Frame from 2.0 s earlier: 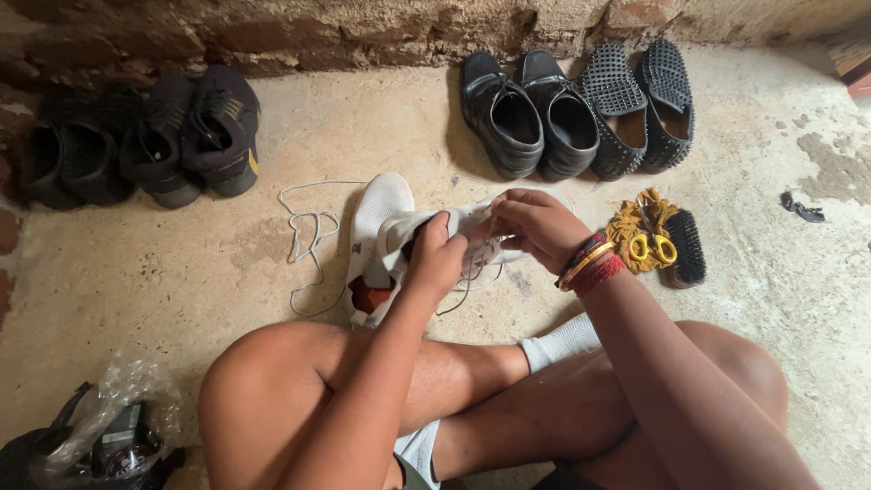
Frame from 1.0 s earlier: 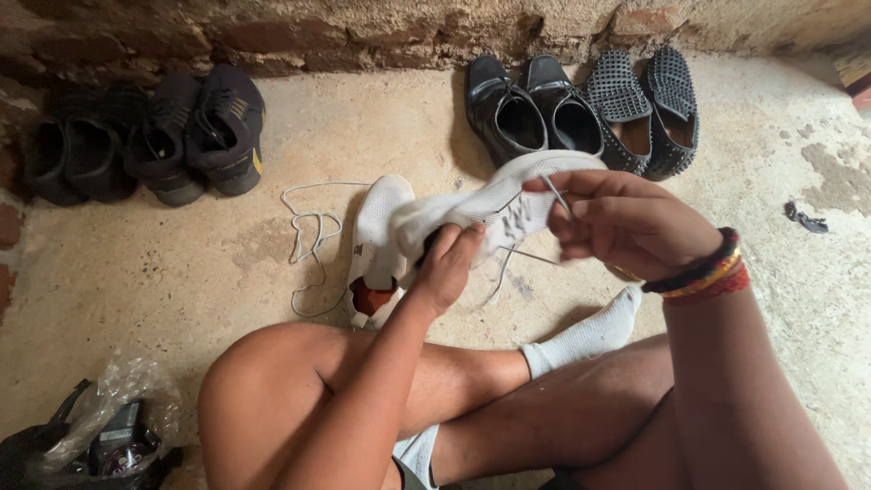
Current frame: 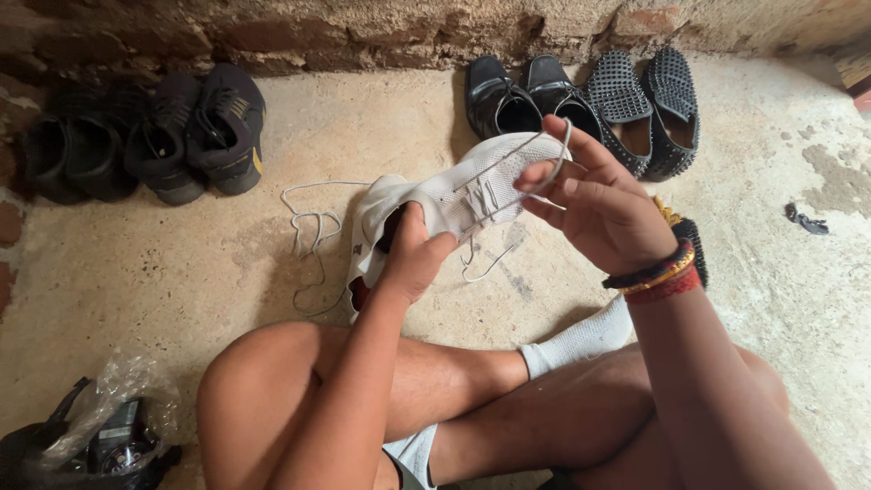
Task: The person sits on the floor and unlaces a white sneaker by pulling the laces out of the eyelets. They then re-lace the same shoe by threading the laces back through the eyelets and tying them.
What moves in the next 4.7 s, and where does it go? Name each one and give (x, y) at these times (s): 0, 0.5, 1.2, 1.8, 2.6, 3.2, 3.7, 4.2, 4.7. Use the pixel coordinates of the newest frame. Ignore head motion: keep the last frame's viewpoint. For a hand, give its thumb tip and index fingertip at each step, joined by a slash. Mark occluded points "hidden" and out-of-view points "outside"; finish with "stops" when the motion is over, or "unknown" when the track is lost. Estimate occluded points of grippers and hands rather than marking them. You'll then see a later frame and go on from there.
white knit sneaker: (465, 195) (472, 196) (478, 205) (481, 190) (475, 190) (473, 192) (474, 200) (475, 217) (474, 203)
white shoelace: (497, 191) (481, 209) (488, 233) (467, 229) (467, 220) (468, 221) (478, 221) (489, 237) (480, 217)
left hand: (451, 233)/(444, 192) (453, 235)/(449, 199) (453, 237)/(451, 204) (447, 218)/(446, 200) (443, 221)/(442, 202) (441, 220)/(443, 201) (458, 228)/(458, 211) (464, 236)/(463, 217) (451, 248)/(457, 212)
right hand: (565, 188)/(547, 123) (475, 238)/(466, 230) (534, 312)/(519, 308) (483, 225)/(487, 216) (489, 239)/(491, 232) (478, 238)/(473, 227) (486, 224)/(487, 214) (514, 196)/(520, 201) (493, 219)/(502, 220)

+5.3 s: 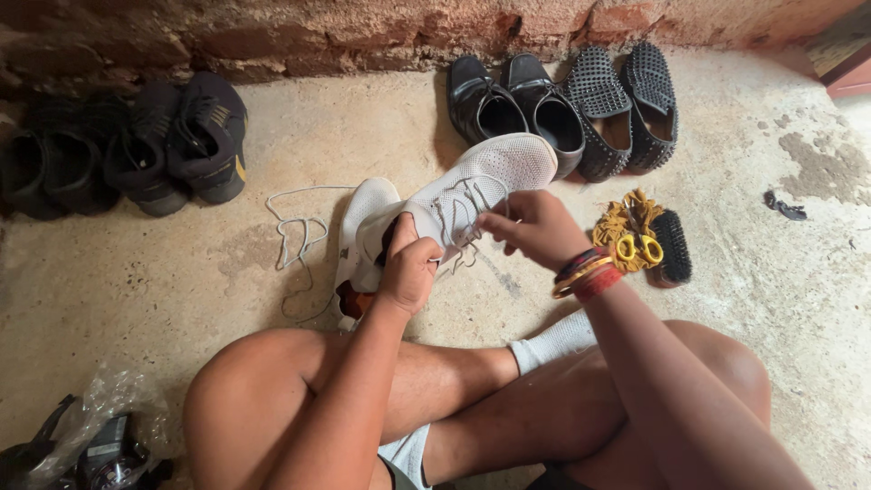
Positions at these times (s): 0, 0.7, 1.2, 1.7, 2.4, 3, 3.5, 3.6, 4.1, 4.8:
white shoelace: (465, 211) (473, 217) (470, 206) (471, 207) (470, 200) (482, 200) (452, 235) (455, 233) (460, 226) (456, 224)
left hand: (432, 250)/(439, 205) (438, 248)/(445, 207) (435, 249)/(444, 210) (442, 252)/(448, 209) (447, 245)/(445, 210) (444, 231)/(448, 211) (426, 224)/(434, 211) (419, 221)/(428, 208) (423, 215)/(440, 208) (414, 215)/(433, 210)
right hand: (480, 220)/(488, 231) (501, 247)/(493, 255) (571, 146)/(553, 145) (485, 212)/(492, 220) (487, 217)/(488, 218) (582, 176)/(577, 177) (478, 392)/(474, 396) (480, 361)/(469, 364) (487, 215)/(480, 207) (474, 220)/(485, 215)

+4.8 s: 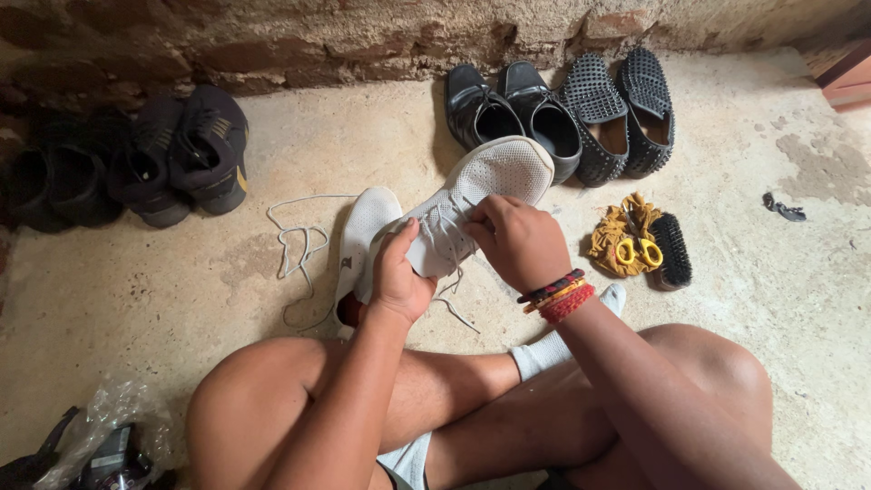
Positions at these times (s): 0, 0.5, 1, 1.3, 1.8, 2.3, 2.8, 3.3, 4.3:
white knit sneaker: (460, 207) (456, 198) (454, 208) (450, 205) (431, 193) (450, 211) (423, 196) (448, 214) (448, 210)
white shoelace: (450, 231) (445, 225) (445, 234) (447, 228) (438, 218) (451, 233) (445, 220) (451, 226) (447, 229)
left hand: (410, 223)/(428, 219) (393, 214)/(414, 200) (405, 217)/(417, 213) (396, 217)/(407, 213) (376, 210)/(393, 202) (405, 218)/(417, 216) (372, 208)/(388, 195) (405, 220)/(418, 217) (382, 214)/(420, 202)
right hand: (468, 227)/(479, 222) (480, 233)/(489, 227) (474, 234)/(485, 233) (485, 242)/(496, 231) (493, 241)/(511, 246) (474, 228)/(486, 226) (519, 247)/(524, 248) (465, 230)/(474, 226) (463, 234)/(473, 229)

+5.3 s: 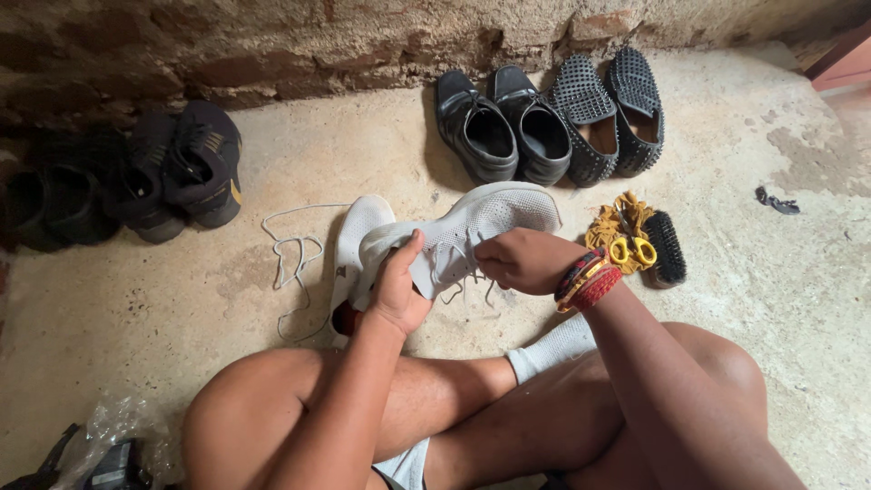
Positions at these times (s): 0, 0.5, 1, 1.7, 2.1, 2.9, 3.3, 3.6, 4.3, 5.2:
white knit sneaker: (456, 241) (426, 201) (443, 211) (451, 220) (450, 222) (448, 228) (426, 214) (430, 210) (442, 217) (424, 205)
white shoelace: (460, 259) (446, 238) (452, 237) (475, 244) (462, 241) (446, 242) (438, 237) (449, 242) (458, 239) (459, 264)
left hand: (418, 234)/(440, 226) (362, 218)/(392, 199) (387, 228)/(423, 205) (420, 242)/(431, 229) (432, 255)/(437, 237) (430, 245)/(438, 231) (395, 224)/(398, 217) (394, 224)/(394, 213) (408, 230)/(411, 222) (389, 222)/(390, 213)
right hand: (483, 267)/(487, 271) (514, 279)/(518, 280) (461, 230)/(466, 223) (480, 206)/(484, 214) (456, 241)/(466, 232) (451, 246)/(457, 243) (459, 248)/(473, 247) (473, 263)/(474, 258) (464, 262)/(476, 264) (496, 319)/(505, 312)

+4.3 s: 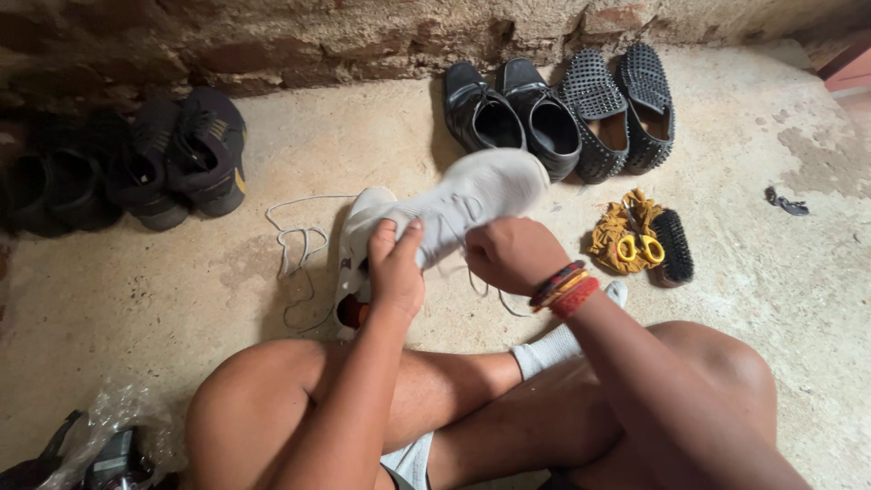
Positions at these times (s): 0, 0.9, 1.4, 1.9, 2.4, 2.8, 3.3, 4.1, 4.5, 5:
white knit sneaker: (449, 211) (431, 199) (452, 211) (454, 218) (454, 216) (459, 207) (450, 217) (456, 224) (455, 221) (453, 216)
white shoelace: (465, 234) (465, 259) (470, 252) (487, 249) (482, 252) (481, 247) (474, 249) stops
left hand: (414, 224)/(417, 216) (396, 215)/(397, 207) (414, 225)/(435, 213) (434, 238)/(445, 228) (433, 239)/(443, 224) (446, 246)/(448, 221) (444, 245)/(427, 222) (449, 249)/(427, 222) (448, 250)/(432, 225) (443, 251)/(435, 224)
right hand: (471, 257)/(483, 259) (502, 315)/(510, 308) (471, 227)/(481, 221) (524, 168)/(521, 179) (475, 223)/(488, 225) (480, 216)/(486, 217) (476, 227)/(486, 218) (487, 223)/(489, 213) (480, 231)/(483, 229) (478, 227)/(483, 218)

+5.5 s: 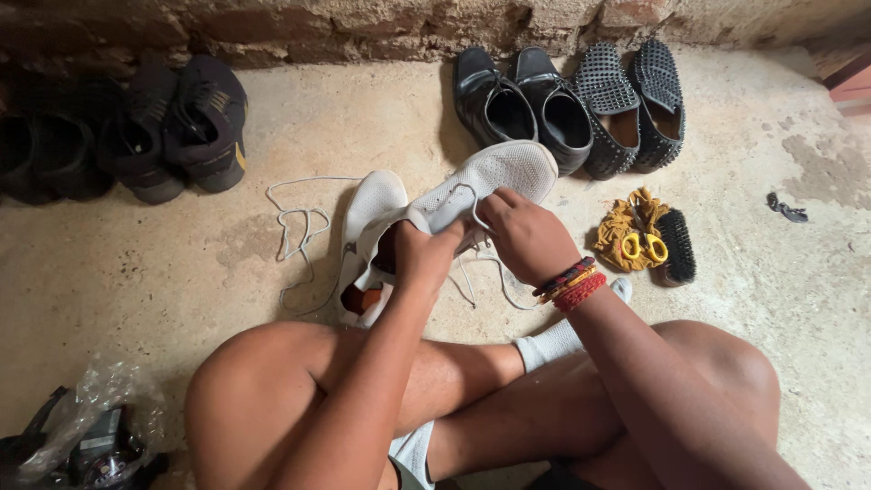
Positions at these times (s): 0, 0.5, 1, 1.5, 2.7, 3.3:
white shoelace: (479, 245) (463, 237) (479, 240) (481, 236) (482, 228) (479, 224)
left hand: (465, 220)/(455, 209) (451, 220)/(442, 224) (456, 218)/(443, 210) (456, 218)/(442, 212) (457, 221)/(449, 210) (456, 216)/(439, 209)
right hand: (487, 223)/(487, 214) (477, 224)/(484, 216) (510, 200)/(502, 192) (490, 223)/(486, 204) (481, 227)/(483, 217) (536, 190)/(551, 163)

